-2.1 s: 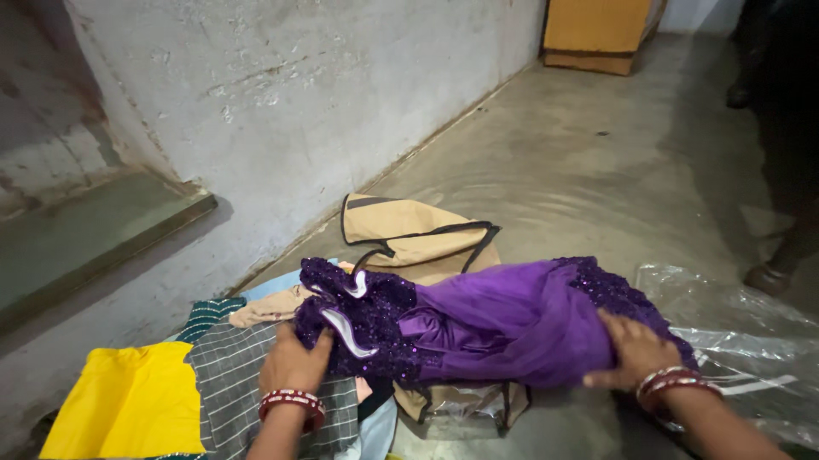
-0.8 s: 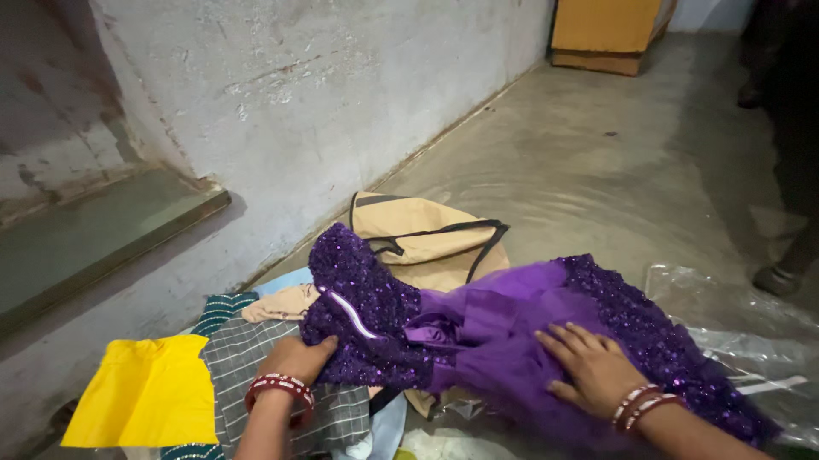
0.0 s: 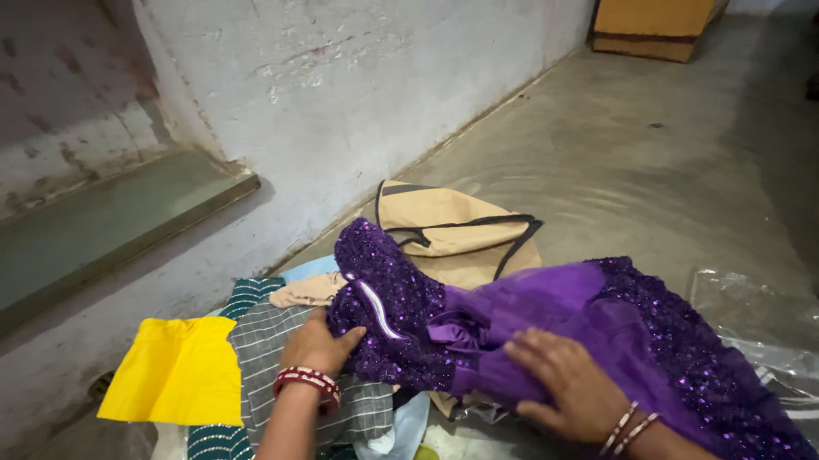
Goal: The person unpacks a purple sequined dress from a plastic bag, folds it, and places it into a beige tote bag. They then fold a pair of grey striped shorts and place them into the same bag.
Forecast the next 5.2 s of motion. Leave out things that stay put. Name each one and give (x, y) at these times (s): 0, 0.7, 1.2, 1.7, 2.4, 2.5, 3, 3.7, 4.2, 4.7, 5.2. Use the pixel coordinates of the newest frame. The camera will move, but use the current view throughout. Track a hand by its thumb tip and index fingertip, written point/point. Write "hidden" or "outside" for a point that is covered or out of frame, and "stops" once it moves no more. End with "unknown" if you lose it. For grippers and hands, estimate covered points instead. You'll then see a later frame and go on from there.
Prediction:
purple sequined dress: (544, 339) (540, 339) (529, 334) (510, 316) (515, 320) (514, 321) (508, 332) (521, 342) (525, 345) stops
left hand: (362, 331)/(327, 321) (353, 347)/(345, 342) (360, 321)/(336, 340) (362, 329)/(341, 340) (347, 323)/(328, 340) (341, 319)/(329, 337) (356, 326)/(341, 320) (331, 330)/(312, 324) (328, 337)/(307, 334) stops
right hand: (521, 405)/(512, 346) (532, 388)/(516, 338) (467, 298)/(472, 283) (400, 279)/(415, 247) (427, 312)/(416, 298) (429, 328)/(409, 310) (367, 392)/(369, 312) (678, 377)/(677, 360) (671, 346)/(693, 338) (738, 322)/(746, 335) (711, 331)/(725, 301)

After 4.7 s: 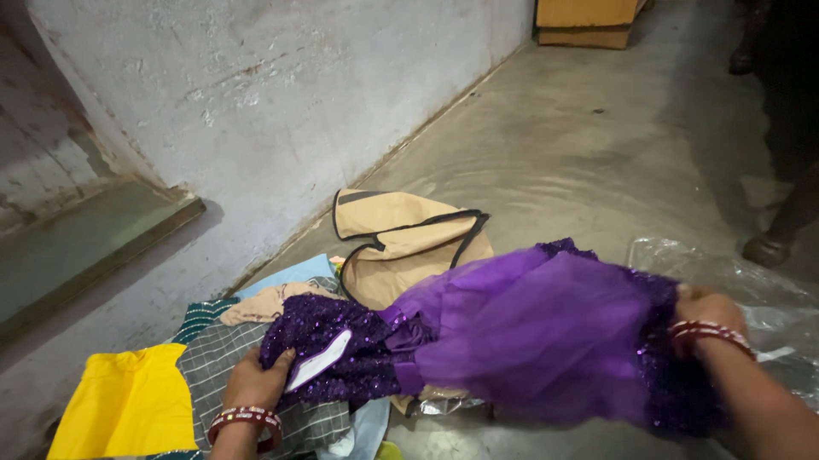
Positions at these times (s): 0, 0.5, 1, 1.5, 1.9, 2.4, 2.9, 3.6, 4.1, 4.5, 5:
purple sequined dress: (493, 335) (489, 333) (486, 331) (474, 333) (479, 326) (479, 324) (479, 329) (475, 325) (472, 328) (470, 329) (452, 327)
left hand: (290, 351)/(266, 354) (293, 349)/(268, 353) (293, 348)/(274, 348) (291, 331)/(277, 336) (296, 324)/(282, 328) (295, 326)/(280, 336) (295, 325)/(279, 337) (303, 322)/(290, 331) (304, 325)/(294, 335) (307, 322)/(301, 340) (317, 313)/(319, 319)
right hand: (680, 285)/(689, 296) (655, 297)/(665, 267) (603, 363)/(565, 288) (610, 323)/(591, 310) (632, 307)/(616, 297) (599, 256)/(596, 252) (552, 315)/(557, 276) (617, 315)/(672, 308) (615, 323)/(650, 329) (606, 306)/(618, 296) (550, 279)/(557, 269)

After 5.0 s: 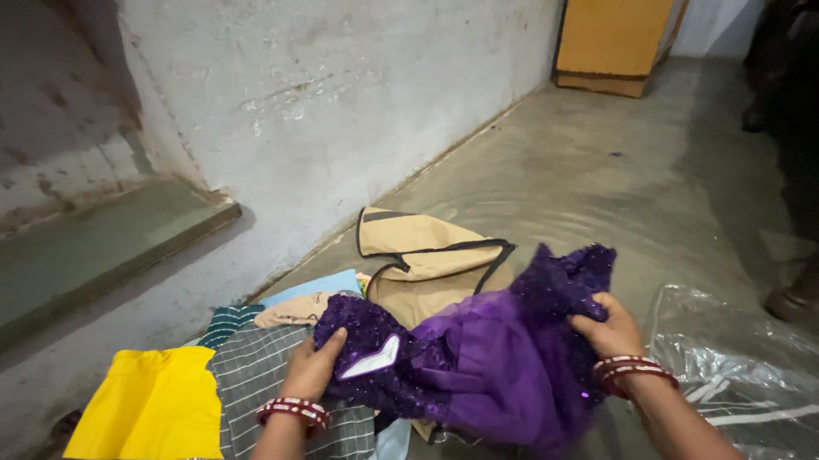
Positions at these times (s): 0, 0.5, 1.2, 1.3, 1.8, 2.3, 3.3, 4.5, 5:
purple sequined dress: (473, 358) (469, 352) (446, 368) (444, 369) (475, 370) (488, 379) (491, 382) (616, 352) (640, 392)
left hand: (341, 332)/(340, 338) (321, 339)/(322, 343) (336, 342)/(331, 349) (336, 340)/(330, 349) (515, 348)/(493, 330) (556, 430)/(539, 381) (476, 382)/(425, 364) (623, 366)/(622, 351) (607, 397)/(605, 378)
right hand: (572, 318)/(579, 308) (580, 292)/(592, 276) (466, 431)/(448, 385) (459, 431)/(452, 374) (515, 379)/(494, 382) (525, 358)/(560, 338) (533, 387)/(553, 339) (630, 378)/(637, 315) (645, 455)/(638, 376)

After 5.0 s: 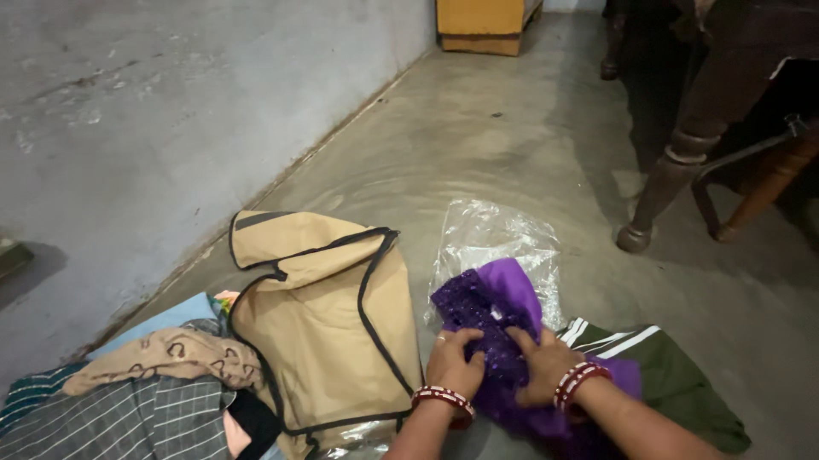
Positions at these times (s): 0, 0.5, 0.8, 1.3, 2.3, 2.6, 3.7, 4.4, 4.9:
purple sequined dress: (512, 342) (521, 339) (546, 329) (540, 317) (546, 312) (528, 311) (532, 320) (516, 298) (489, 316)
clear plastic bag: (496, 249) (496, 249) (496, 249) (459, 253) (445, 273) (435, 246) (470, 245) (445, 224) (431, 221)
left hand: (483, 355)/(481, 336) (457, 328)/(462, 320) (441, 332)/(443, 306) (459, 334)/(454, 323) (448, 335)/(446, 329) (436, 289)/(431, 292) (434, 255)/(430, 251) (447, 258)/(457, 248) (483, 282)/(494, 271)
right hand: (519, 402)/(511, 327) (524, 355)/(531, 314) (551, 345)/(560, 305) (555, 337)/(565, 302) (564, 331)/(576, 295) (565, 343)/(561, 305) (570, 345)/(562, 310) (534, 307)/(541, 283) (490, 312)/(503, 284)

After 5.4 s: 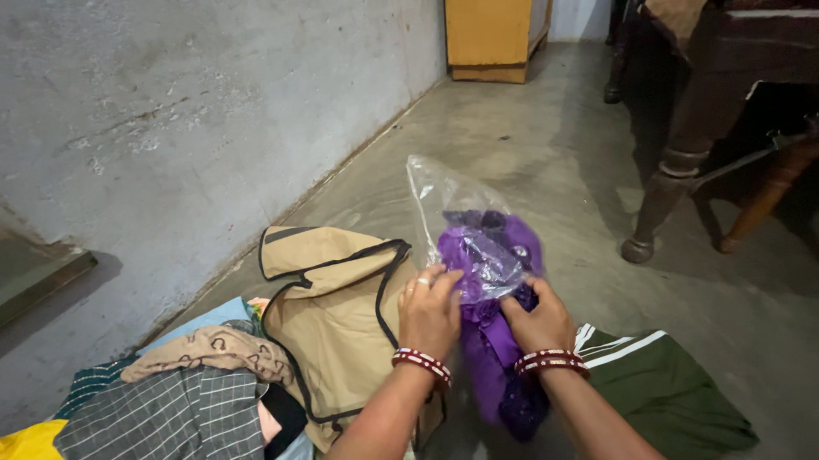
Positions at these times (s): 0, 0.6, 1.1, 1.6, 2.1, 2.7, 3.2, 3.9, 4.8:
purple sequined dress: (496, 307) (483, 354) (477, 350) (460, 336) (469, 338) (468, 302) (464, 232) (463, 266) (520, 349)
clear plastic bag: (471, 233) (446, 301) (448, 304) (433, 302) (439, 302) (437, 279) (451, 272) (464, 277) (513, 350)
left hand: (458, 292)/(458, 272) (443, 356)/(445, 352) (435, 364)/(435, 343) (424, 378)/(414, 370) (428, 378)/(422, 376) (412, 310)/(410, 318) (357, 226)/(371, 248) (323, 184)/(339, 193) (403, 270)/(408, 263)
right hand: (504, 298)/(526, 282) (502, 336)/(514, 312) (511, 428)/(476, 354) (484, 372)/(473, 330) (518, 327)/(516, 307) (518, 263)/(506, 267) (531, 195)/(533, 205) (568, 142)/(564, 164) (560, 290)/(554, 293)

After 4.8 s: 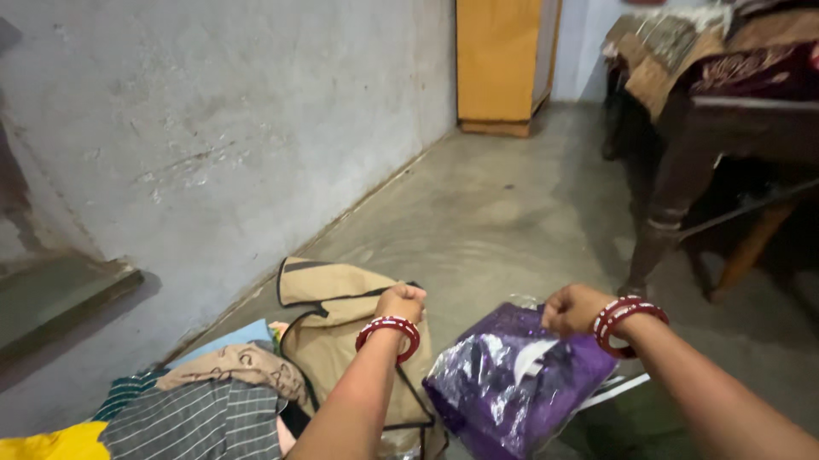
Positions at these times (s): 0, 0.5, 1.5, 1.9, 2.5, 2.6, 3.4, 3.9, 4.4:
purple sequined dress: (518, 377) (526, 372) (523, 377) (519, 374) (527, 368) (525, 370) (497, 339) (427, 317) (488, 356)
clear plastic bag: (512, 377) (522, 376) (518, 379) (515, 377) (527, 370) (523, 372) (498, 341) (427, 315) (488, 354)
beige tote bag with black trim: (343, 348) (343, 348) (343, 348) (343, 348) (343, 348) (343, 348) (343, 348) (340, 345) (376, 348)
left hand: (419, 302)/(423, 296) (453, 331)/(450, 332) (524, 423)/(493, 354) (495, 408)/(476, 354) (451, 409)/(441, 356) (427, 412)/(419, 358) (345, 373)/(333, 338) (323, 371)/(315, 342) (350, 368)/(348, 345)
right hand: (553, 326)/(548, 329) (548, 411)/(529, 373) (507, 383)/(516, 343) (517, 368)/(531, 333) (547, 365)/(569, 392) (549, 358)/(552, 389) (519, 322)/(520, 330) (443, 302)/(441, 303) (501, 336)/(508, 336)

